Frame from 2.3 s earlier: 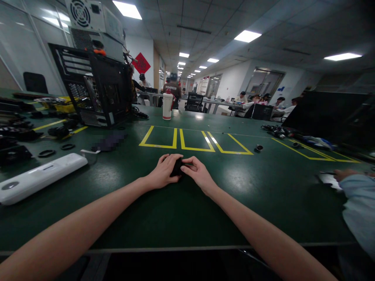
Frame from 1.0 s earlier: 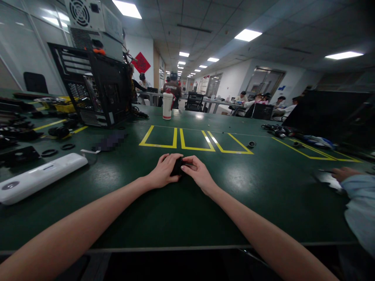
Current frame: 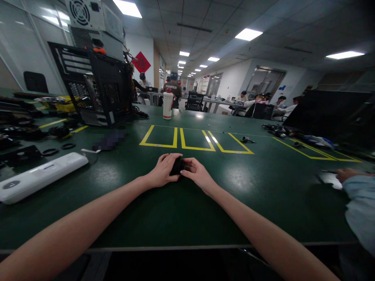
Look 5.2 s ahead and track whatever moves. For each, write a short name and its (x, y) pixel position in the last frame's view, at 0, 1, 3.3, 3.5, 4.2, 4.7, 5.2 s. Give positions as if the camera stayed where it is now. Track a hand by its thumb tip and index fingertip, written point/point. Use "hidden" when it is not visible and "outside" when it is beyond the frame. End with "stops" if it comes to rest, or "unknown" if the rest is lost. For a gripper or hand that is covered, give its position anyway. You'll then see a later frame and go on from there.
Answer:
black computer mouse: (177, 165) (175, 161) hidden hidden (82, 202) (177, 165) (179, 161)
left hand: (179, 176)/(184, 157) (178, 168)/(179, 151) unknown

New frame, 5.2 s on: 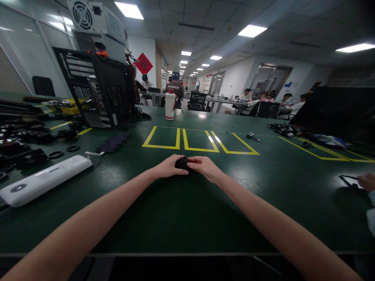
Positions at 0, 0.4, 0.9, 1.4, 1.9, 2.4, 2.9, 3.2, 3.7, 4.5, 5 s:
right hand: (188, 165)/(185, 159) (190, 169)/(189, 158) (190, 169)/(190, 160) (189, 171)/(191, 162) (189, 173)/(190, 162) (191, 169)/(189, 160) (191, 167)/(189, 160) (190, 171)/(190, 162) stops

